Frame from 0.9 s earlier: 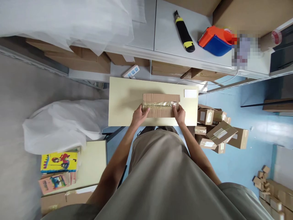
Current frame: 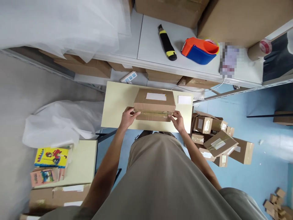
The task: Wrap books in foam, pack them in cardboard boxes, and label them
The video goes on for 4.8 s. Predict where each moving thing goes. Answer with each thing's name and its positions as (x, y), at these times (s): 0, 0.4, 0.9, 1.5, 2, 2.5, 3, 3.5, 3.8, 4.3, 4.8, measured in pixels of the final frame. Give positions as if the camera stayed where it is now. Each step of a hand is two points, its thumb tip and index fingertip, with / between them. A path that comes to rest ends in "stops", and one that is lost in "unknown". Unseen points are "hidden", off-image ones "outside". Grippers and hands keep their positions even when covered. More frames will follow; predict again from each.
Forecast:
white adhesive label: (185, 100) (185, 100) (185, 100) (184, 99) (184, 99) (184, 99) (189, 98) (197, 99) (197, 100) (204, 103) (201, 105)
left hand: (140, 111)/(137, 112) (138, 118)/(137, 114) (178, 106)/(177, 99) (180, 104)/(177, 97) (180, 100)/(178, 98) (179, 98)/(179, 101) (193, 98)/(193, 98) (187, 105)/(190, 99) (187, 106)/(190, 99) (193, 107)/(192, 106) (197, 115)/(193, 117)
right hand: (169, 115)/(169, 116) (168, 119)/(167, 117) (191, 104)/(190, 105) (190, 101)/(188, 102) (191, 99)/(188, 103) (192, 100)/(189, 102) (193, 99)/(194, 97) (202, 97)/(201, 101) (202, 100)/(200, 103) (213, 102)/(208, 109) (211, 102)/(206, 111)

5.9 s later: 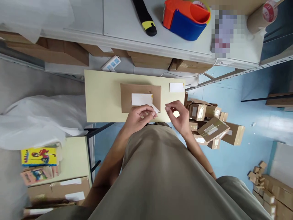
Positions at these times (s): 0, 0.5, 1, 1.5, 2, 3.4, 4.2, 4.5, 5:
white adhesive label: (155, 108) (134, 112) (151, 107) (207, 104) (232, 113) (208, 105) (151, 113) (131, 111) (137, 109)
label backing paper: hidden hidden (133, 104) (159, 113) (198, 110) hidden hidden hidden hidden
left hand: (156, 113)/(155, 115) (135, 117)/(136, 120) (122, 109)/(122, 111) (158, 109)/(156, 110) (196, 110)/(195, 112) (211, 106)/(201, 107) (138, 115)/(137, 117) (116, 113)/(117, 114) (128, 109)/(128, 112)
right hand: (165, 108)/(165, 107) (141, 117)/(139, 118) (161, 112)/(162, 115) (219, 110)/(214, 114) (238, 116)/(232, 118) (207, 111)/(204, 113) (162, 115)/(162, 116) (141, 114)/(146, 117) (146, 108)/(149, 112)

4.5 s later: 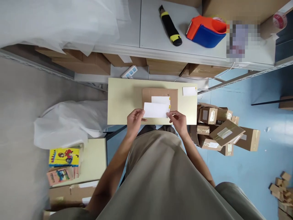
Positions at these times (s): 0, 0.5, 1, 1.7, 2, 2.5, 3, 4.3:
white adhesive label: (157, 110) (159, 109) (161, 102) stops
left hand: (145, 111)/(143, 113) (151, 109)/(149, 112) (152, 103)/(152, 105) (151, 103)/(152, 104) (151, 103)/(152, 104) (151, 102)/(152, 104) (151, 102)/(152, 104) (152, 107)/(150, 102)
right hand: (167, 112)/(168, 116) (168, 107)/(169, 112) (170, 102)/(170, 105) (169, 102)/(169, 104) (169, 102)/(170, 105) (163, 96)/(164, 99) (153, 97)/(155, 103) (169, 106)/(171, 111)

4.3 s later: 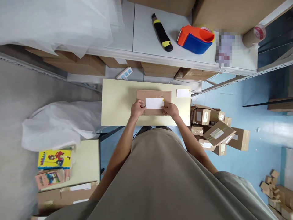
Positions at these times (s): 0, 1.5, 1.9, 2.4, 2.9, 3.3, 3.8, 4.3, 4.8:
taped cardboard box: (154, 103) (155, 105) (154, 110) (167, 117) (179, 126) (203, 141) (218, 162) (239, 178) (262, 164)
white adhesive label: (154, 103) (156, 95) (163, 100) (173, 106) hidden hidden hidden hidden hidden
left hand: (146, 108)/(144, 104) (138, 111)/(137, 109) (140, 110)/(139, 109) (152, 113)/(151, 111) (163, 123)/(159, 120) (187, 140)/(183, 138) (202, 160)/(199, 158) (225, 177)/(219, 174) (252, 166)/(245, 163)
right hand: (163, 107)/(165, 112) (172, 110)/(171, 109) (170, 110)/(170, 110) (184, 126)/(183, 124) (197, 133)/(193, 132) (220, 144)/(215, 143) (236, 169)/(230, 166) (257, 183)/(251, 180) (275, 162)/(271, 161)

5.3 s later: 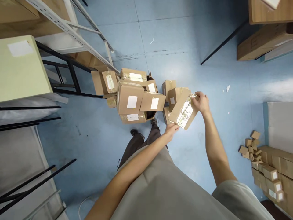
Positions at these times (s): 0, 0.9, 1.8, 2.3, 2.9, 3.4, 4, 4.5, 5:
taped cardboard box: (184, 109) (175, 115) (175, 115) hidden hidden hidden hidden hidden hidden
left hand: (181, 127)/(179, 126) (131, 134)/(134, 132) outside outside outside outside outside outside outside
right hand: (192, 98)/(193, 94) (166, 102)/(166, 101) outside outside outside outside outside outside outside

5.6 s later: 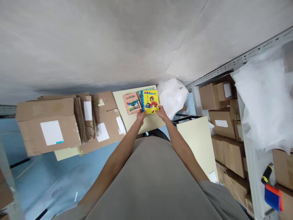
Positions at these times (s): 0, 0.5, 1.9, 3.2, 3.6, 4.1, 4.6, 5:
pale green book: (139, 97) (142, 100) (178, 119) (228, 162) (231, 161) (232, 166) (234, 169) (224, 161)
left hand: (148, 109)/(147, 109) (147, 107)/(150, 110) (166, 126)/(164, 124) (231, 168)/(220, 158) (228, 168)/(225, 161) (233, 166)/(229, 154) (239, 170)/(227, 162) (226, 167)/(220, 161)
right hand: (156, 110)/(156, 106) (157, 109)/(161, 107) (187, 129)/(182, 121) (234, 173)/(225, 165) (228, 165)/(228, 161) (235, 173)/(230, 168) (234, 175)/(229, 168) (226, 165)/(220, 158)

